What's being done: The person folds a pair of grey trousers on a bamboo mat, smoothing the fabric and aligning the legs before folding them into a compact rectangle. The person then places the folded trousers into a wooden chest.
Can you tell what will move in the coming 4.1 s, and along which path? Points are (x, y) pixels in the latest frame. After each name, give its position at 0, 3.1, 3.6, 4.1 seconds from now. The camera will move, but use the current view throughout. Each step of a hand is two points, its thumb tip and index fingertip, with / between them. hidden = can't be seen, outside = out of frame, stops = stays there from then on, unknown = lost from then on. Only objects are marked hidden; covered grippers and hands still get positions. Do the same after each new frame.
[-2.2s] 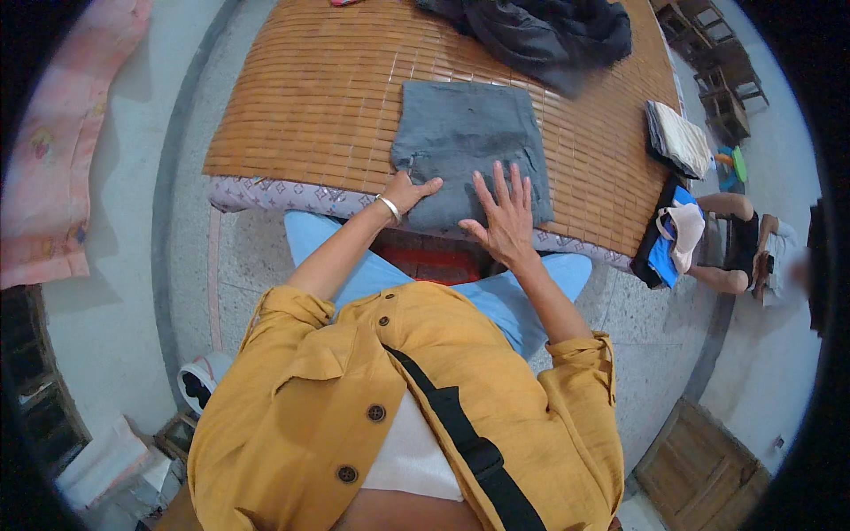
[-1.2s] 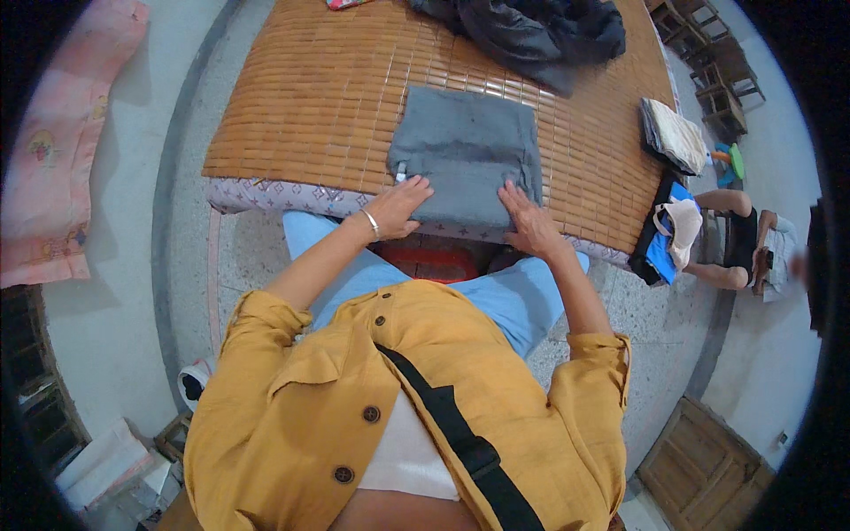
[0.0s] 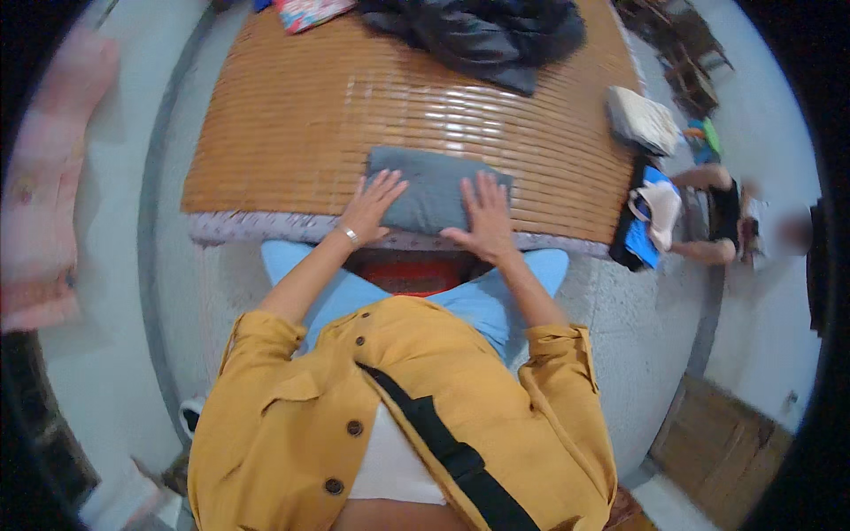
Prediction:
light grey folded trousers: (436, 191) (229, 154) stops
left hand: (387, 230)/(405, 183) (310, 179)/(304, 157) stops

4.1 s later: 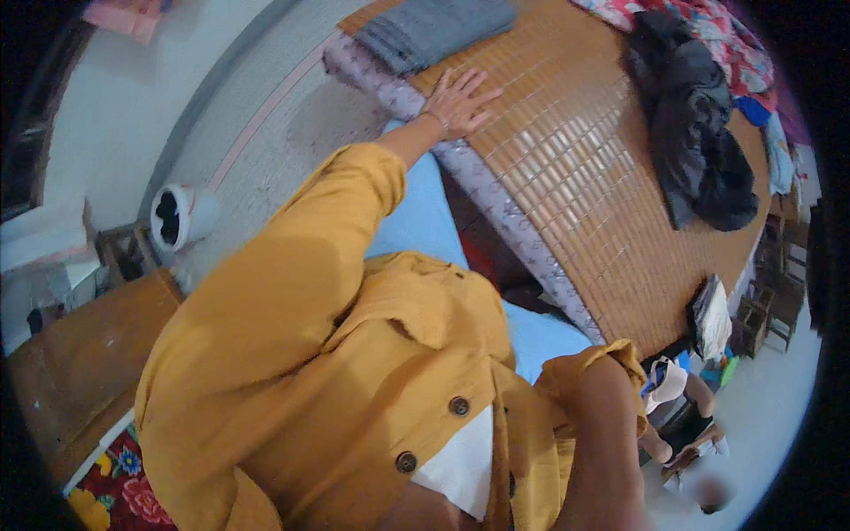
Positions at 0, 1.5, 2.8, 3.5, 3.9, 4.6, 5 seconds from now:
dark grey trousers: (688, 139) (688, 139) hidden (588, 212) (613, 242) stops
left hand: (479, 109)/(491, 86) (470, 115)/(486, 88) (467, 114)/(484, 89) (474, 122)/(481, 98) (524, 285)/(568, 233) (571, 162)/(598, 158) (537, 162)/(553, 161)

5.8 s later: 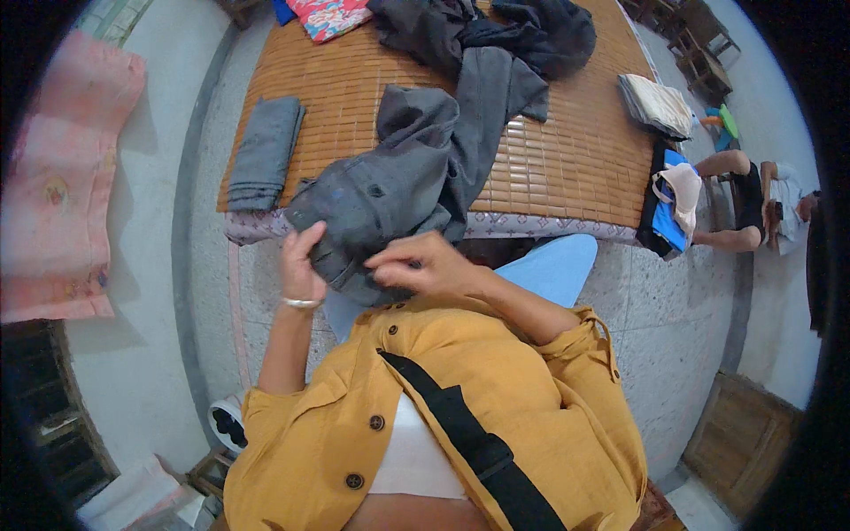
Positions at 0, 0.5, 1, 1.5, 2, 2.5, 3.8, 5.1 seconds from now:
dark grey trousers: (392, 179) (357, 216) (370, 196) (375, 215) (362, 195) (395, 216) (405, 199) (417, 195)
left hand: (319, 224)/(326, 217) (262, 285)/(244, 275) (371, 260)/(370, 235) (401, 282)/(389, 272) (399, 267)/(393, 232) (384, 291)/(376, 284) (286, 250)/(283, 235) (270, 266)/(259, 253)
right hand: (388, 259)/(380, 249) (451, 174)/(459, 158) (554, 135)/(551, 136) (473, 184)/(471, 173) (396, 248)/(392, 240) (433, 217)/(431, 193) (547, 121)/(564, 102) (568, 159)/(593, 151)

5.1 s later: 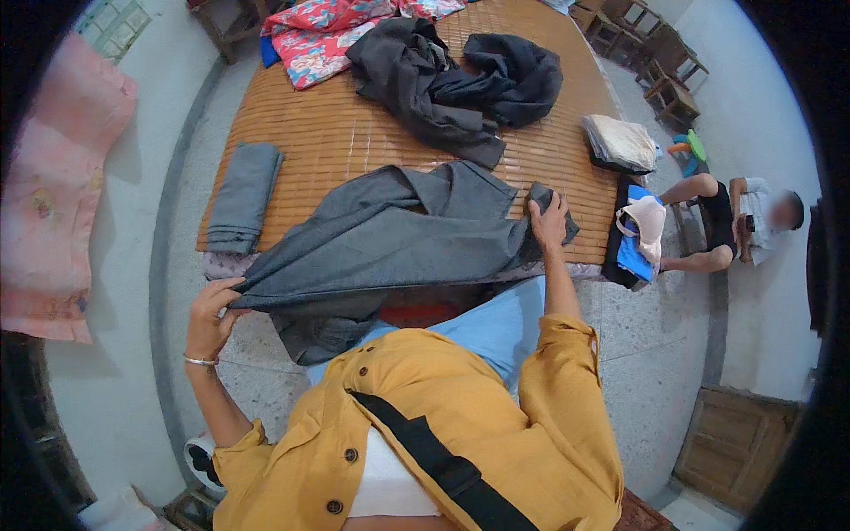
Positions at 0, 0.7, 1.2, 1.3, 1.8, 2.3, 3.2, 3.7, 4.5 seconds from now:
dark grey trousers: (385, 246) (389, 235) (397, 239) (394, 239) (398, 239) (405, 246) (409, 241) (411, 241) (417, 255)
left hand: (247, 311)/(238, 298) (246, 310)/(238, 296) (254, 310)/(247, 296) (257, 316)/(249, 302) (257, 316)/(251, 303) (263, 309)/(259, 296) stops
right hand: (531, 203)/(556, 194) (607, 212)/(603, 213) (509, 193)/(514, 184) (494, 195)/(500, 186) (611, 95)/(623, 94) (559, 210)/(569, 207) (579, 124)/(584, 130) (563, 217)/(570, 217) (648, 228)/(647, 224)

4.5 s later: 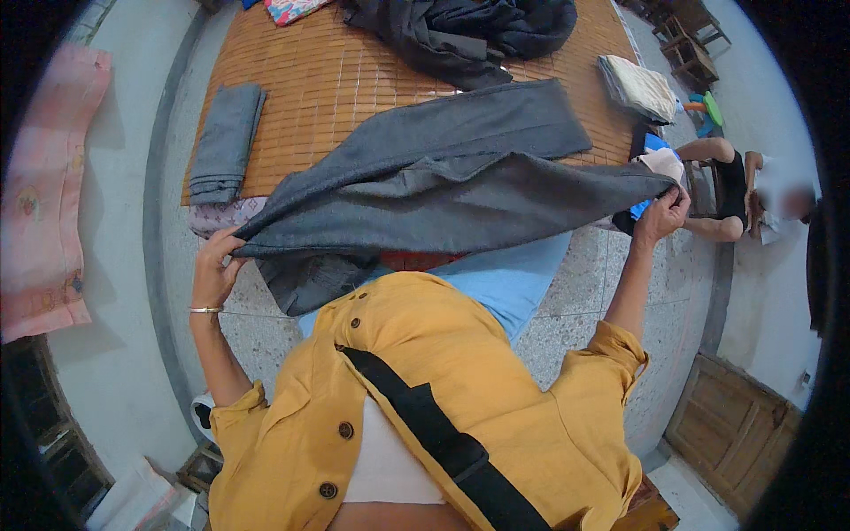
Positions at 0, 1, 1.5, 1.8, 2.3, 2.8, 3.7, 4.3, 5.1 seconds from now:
dark grey trousers: (412, 192) (390, 196) (403, 184) (409, 192) (404, 190) (403, 187) (401, 194) (396, 194) (359, 164)
left hand: (245, 261)/(239, 245) (236, 261)/(233, 246) (189, 246)/(183, 237) (171, 259)/(164, 252) (226, 231)/(220, 223) (224, 235)/(219, 228) (225, 239)/(219, 234) (227, 243)/(221, 239) (197, 228)/(191, 223)
right hand: (669, 183)/(668, 178) (584, 144)/(580, 134) (694, 121)/(693, 113) (683, 129)/(678, 121) (589, 139)/(591, 146) (583, 214)/(586, 214) (596, 157)/(602, 152) (561, 135)/(561, 131) (685, 106)/(686, 83)

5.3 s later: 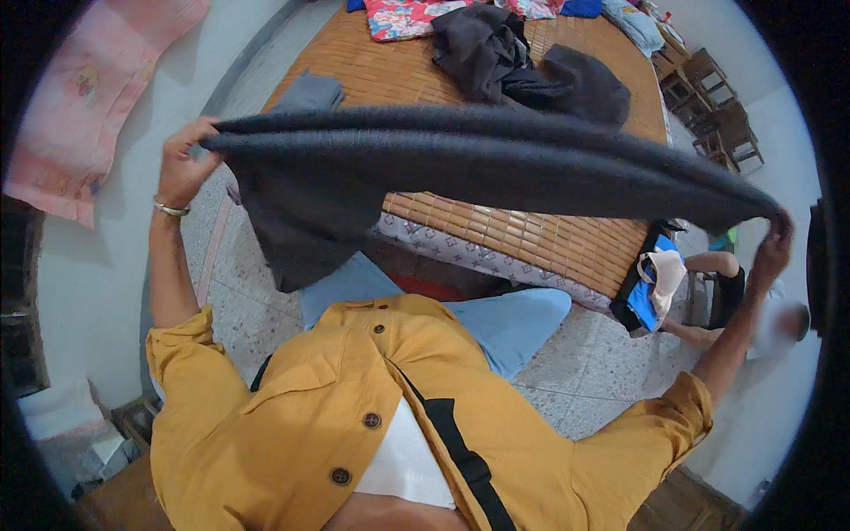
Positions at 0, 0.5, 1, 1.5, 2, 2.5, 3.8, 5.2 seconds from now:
dark grey trousers: (425, 157) (435, 175) (406, 173) (444, 183) (415, 190) (409, 192) (466, 194) (569, 102)
left hand: (222, 150)/(219, 137) (269, 162)/(262, 157) (94, 186)/(78, 167) (350, 115)/(351, 80) (305, 217)/(300, 184) (299, 259)/(325, 224) (470, 160)/(468, 144) unknown
right hand: (767, 217)/(771, 204) (804, 210)/(808, 207) (800, 231)/(803, 224) (687, 180)/(699, 176) (501, 223)/(506, 194) (492, 227)/(472, 204) (463, 231)/(458, 243) (766, 122)/(758, 107)

